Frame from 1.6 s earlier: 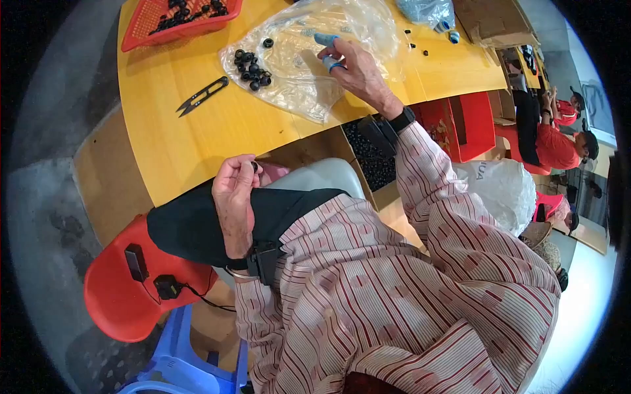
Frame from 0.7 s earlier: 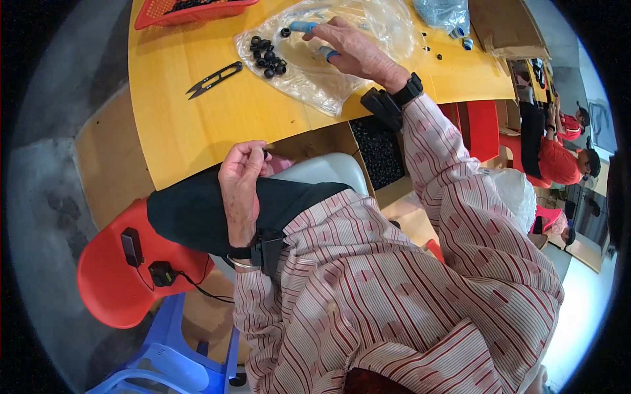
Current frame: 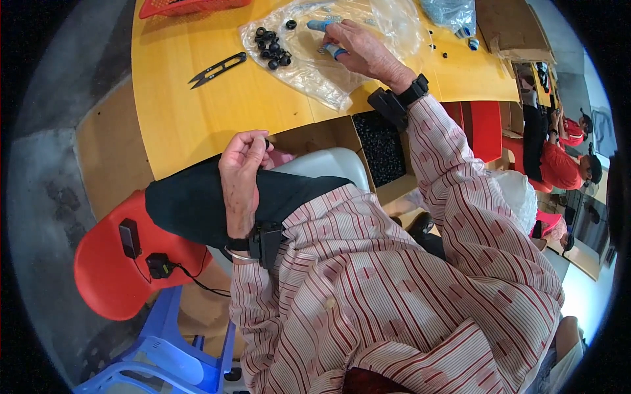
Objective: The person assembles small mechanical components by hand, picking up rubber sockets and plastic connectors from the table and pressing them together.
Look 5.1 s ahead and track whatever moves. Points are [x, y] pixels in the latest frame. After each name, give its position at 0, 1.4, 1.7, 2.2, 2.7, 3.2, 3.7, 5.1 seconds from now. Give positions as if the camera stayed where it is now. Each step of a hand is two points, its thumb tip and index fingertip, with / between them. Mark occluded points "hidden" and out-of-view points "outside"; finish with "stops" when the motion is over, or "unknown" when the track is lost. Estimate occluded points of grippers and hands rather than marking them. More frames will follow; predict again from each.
round black rubber socket: [267, 144] [267, 142] [268, 143] [267, 145] [266, 142] [265, 137] [260, 140] [253, 139]
tiny silver metal ring: hidden hidden hidden hidden hidden hidden [277, 141] [263, 149]
right hand: [335, 50]/[326, 38] [345, 44]/[335, 33] [352, 26]/[343, 14] [358, 45]/[349, 29] [335, 47]/[324, 33] [327, 47]/[323, 34] [293, 136]/[270, 103] [280, 152]/[260, 117]

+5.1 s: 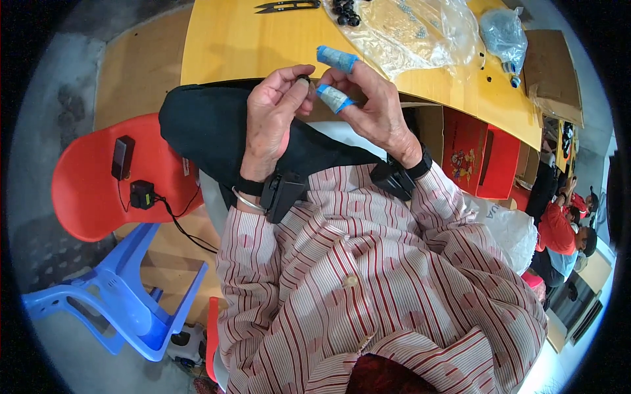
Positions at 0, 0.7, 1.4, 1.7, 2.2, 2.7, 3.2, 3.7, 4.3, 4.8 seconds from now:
tiny silver metal ring: [314, 88] [308, 82] [300, 83] [302, 83] [304, 84] [307, 84] [304, 81] [308, 79] [304, 77] hidden
left hand: [304, 83]/[308, 70] [303, 89]/[309, 75] [288, 79]/[303, 87] [296, 80]/[304, 87] [311, 87]/[313, 78] [309, 91]/[310, 82] [308, 86]/[306, 80] [308, 85]/[309, 77] [306, 82]/[306, 75] [302, 71]/[301, 64]
right hand: [329, 97]/[325, 56] [328, 100]/[322, 63] [331, 106]/[314, 72] [333, 109]/[302, 77] [337, 105]/[325, 75] [392, 46]/[389, 32] [379, 24]/[366, 8] [371, 32]/[361, 13] [374, 31]/[371, 16] [337, 83]/[318, 62]

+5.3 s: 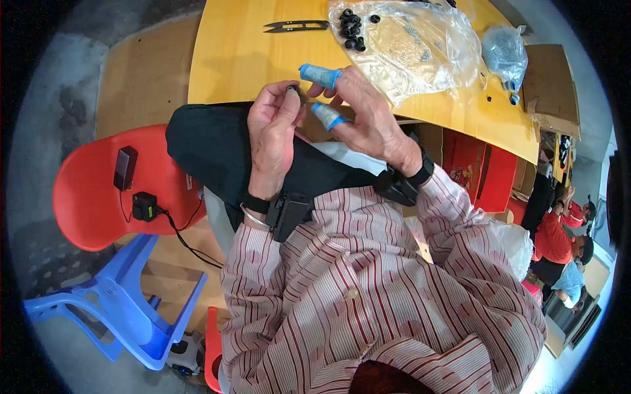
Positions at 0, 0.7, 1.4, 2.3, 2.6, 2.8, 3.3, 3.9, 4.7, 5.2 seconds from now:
round black rubber socket: [294, 89] [293, 92] [291, 91] [288, 91] [292, 93] [294, 93] [304, 97] [324, 106] stops
tiny silver metal ring: hidden [292, 91] hidden hidden [292, 94] [294, 94] [304, 98] hidden hidden hidden
slim black plastic connector: hidden [304, 103] [301, 103] [303, 102] [306, 102] [309, 102] [326, 101] [338, 108] stops
left hand: [292, 91]/[294, 83] [290, 94]/[293, 85] [289, 94]/[290, 83] [294, 97]/[286, 85] [298, 101]/[290, 85] [301, 100]/[291, 86] [310, 105]/[304, 89] [327, 113]/[326, 101] stops
right hand: [329, 113]/[311, 77] [313, 122]/[307, 76] [316, 120]/[310, 91] [317, 119]/[322, 98] [324, 119]/[326, 100] [324, 118]/[327, 102] [339, 116]/[340, 97] [352, 119]/[345, 97] [352, 118]/[347, 101] [346, 116]/[340, 105]

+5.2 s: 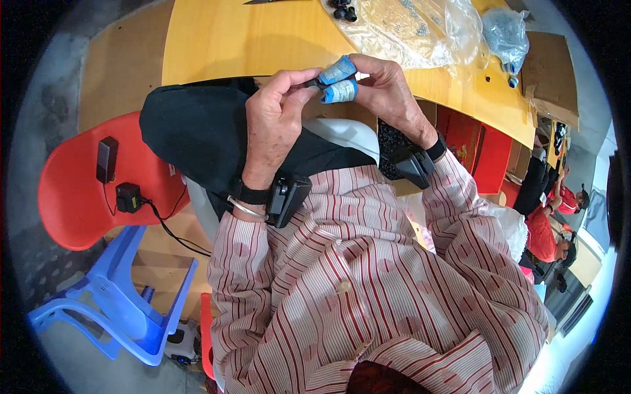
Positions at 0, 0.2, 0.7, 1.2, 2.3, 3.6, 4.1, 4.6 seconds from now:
round black rubber socket: [312, 83] [312, 84] [317, 86] [312, 85] [320, 93] [309, 94] [319, 103] [315, 103]
left hand: [310, 90]/[314, 75] [310, 90]/[314, 75] [308, 90]/[309, 81] [306, 89]/[308, 79] [312, 105]/[316, 80] [305, 104]/[305, 80] [315, 115]/[317, 91] [296, 114]/[316, 91]
right hand: [334, 90]/[327, 78] [330, 95]/[324, 82] [330, 98]/[322, 87] [324, 97]/[313, 83] [326, 98]/[324, 89] [320, 112]/[316, 80] [318, 117]/[309, 90] [311, 123]/[303, 87]

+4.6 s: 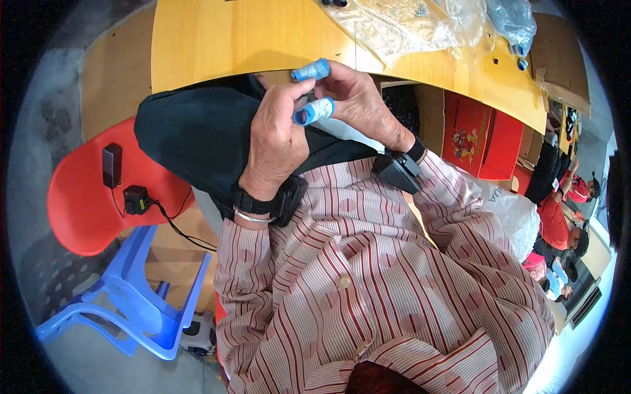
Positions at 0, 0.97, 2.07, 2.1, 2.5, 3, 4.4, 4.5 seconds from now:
round black rubber socket: [309, 95] [299, 96] [310, 101] [310, 101] [312, 101] [315, 102] [307, 108] [305, 115]
left hand: [291, 108]/[309, 83] [294, 98]/[280, 67] [303, 103]/[294, 76] [302, 103]/[294, 75] [304, 104]/[297, 75] [308, 107]/[299, 73] [313, 135]/[301, 78] [302, 122]/[297, 81]
right hand: [307, 116]/[297, 79] [294, 122]/[300, 98] [306, 120]/[303, 97] [307, 120]/[304, 97] [316, 113]/[308, 94] [308, 123]/[304, 101] [302, 136]/[313, 109] [303, 139]/[313, 111]

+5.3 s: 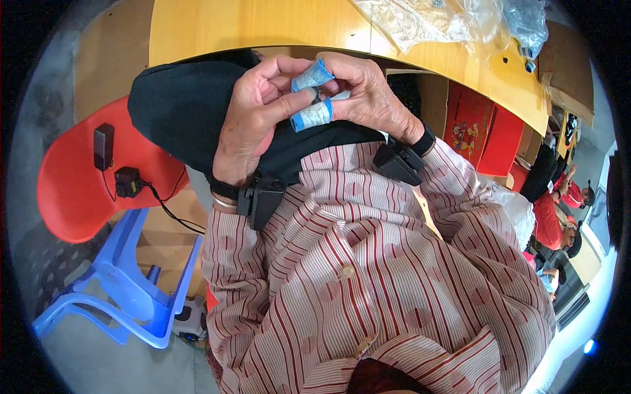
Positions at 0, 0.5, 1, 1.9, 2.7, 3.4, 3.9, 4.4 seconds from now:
round black rubber socket: [317, 95] [318, 94] [312, 102] [319, 91] [314, 89] [308, 92] [309, 95] [318, 81]
left hand: [310, 94]/[313, 65] [310, 93]/[313, 63] [310, 107]/[312, 66] [321, 109]/[321, 61] [312, 89]/[317, 62] [309, 91]/[311, 64] [311, 99]/[313, 64] [329, 117]/[318, 55]
right hand: [309, 121]/[312, 87] [313, 114]/[302, 88] [315, 126]/[302, 100] [321, 120]/[307, 81] [311, 112]/[310, 86] [313, 114]/[303, 89] [313, 121]/[300, 96] [316, 100]/[325, 87]

